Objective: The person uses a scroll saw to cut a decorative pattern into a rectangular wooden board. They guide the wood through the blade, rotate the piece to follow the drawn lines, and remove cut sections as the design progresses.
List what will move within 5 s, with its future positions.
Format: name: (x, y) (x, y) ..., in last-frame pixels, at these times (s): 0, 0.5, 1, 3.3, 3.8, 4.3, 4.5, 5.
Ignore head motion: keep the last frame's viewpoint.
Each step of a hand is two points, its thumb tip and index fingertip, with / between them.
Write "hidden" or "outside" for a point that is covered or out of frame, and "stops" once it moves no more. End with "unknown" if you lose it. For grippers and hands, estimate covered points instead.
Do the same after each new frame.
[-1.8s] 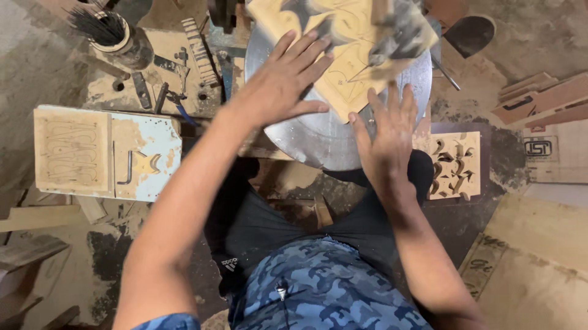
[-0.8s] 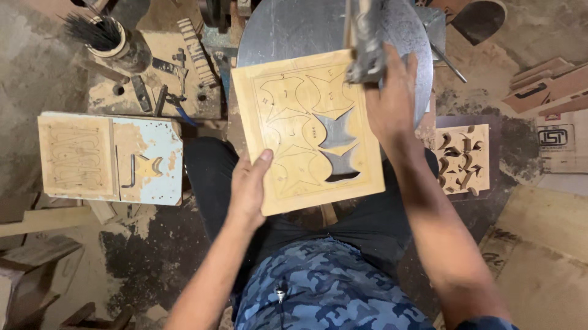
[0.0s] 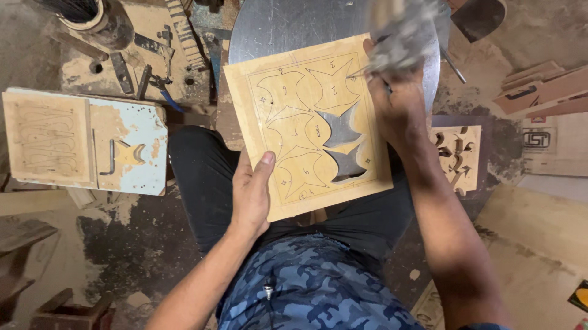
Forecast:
wooden board with drawn pattern and two cutouts: (308, 126) (303, 122) (300, 109) (289, 48) (292, 47) (282, 78) (296, 94) (317, 133)
left hand: (269, 155)/(270, 135) (262, 144)/(264, 126) (252, 128)/(256, 110) unknown
right hand: (373, 78)/(372, 57) (371, 74)/(365, 57) (371, 74)/(367, 61) (360, 88)/(395, 64) (359, 88)/(390, 73) (364, 91)/(393, 49) (371, 84)/(395, 50) (365, 83)/(391, 48)

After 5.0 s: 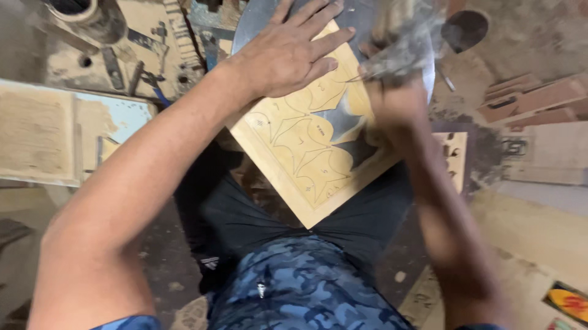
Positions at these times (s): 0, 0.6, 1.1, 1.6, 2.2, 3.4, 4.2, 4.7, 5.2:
wooden board with drawn pattern and two cutouts: (314, 126) (323, 123) (324, 124) (334, 116) (344, 117) (361, 108) (359, 102) (359, 97) (358, 98)
left hand: (335, 65)/(351, 30) (334, 64)/(337, 23) (337, 64)/(337, 23) (338, 57)/(331, 13) (335, 63)/(323, 18) (333, 62)/(320, 22) (334, 57)/(320, 15) (337, 48)/(331, 7) (336, 46)/(330, 5)
right hand: (361, 78)/(386, 46) (377, 127)/(384, 104) (376, 124)/(385, 101) (383, 115)/(391, 88) (376, 174)/(400, 151) (418, 130)/(425, 107) (415, 129)/(422, 108) (412, 133)/(421, 113) (411, 131)/(419, 112)

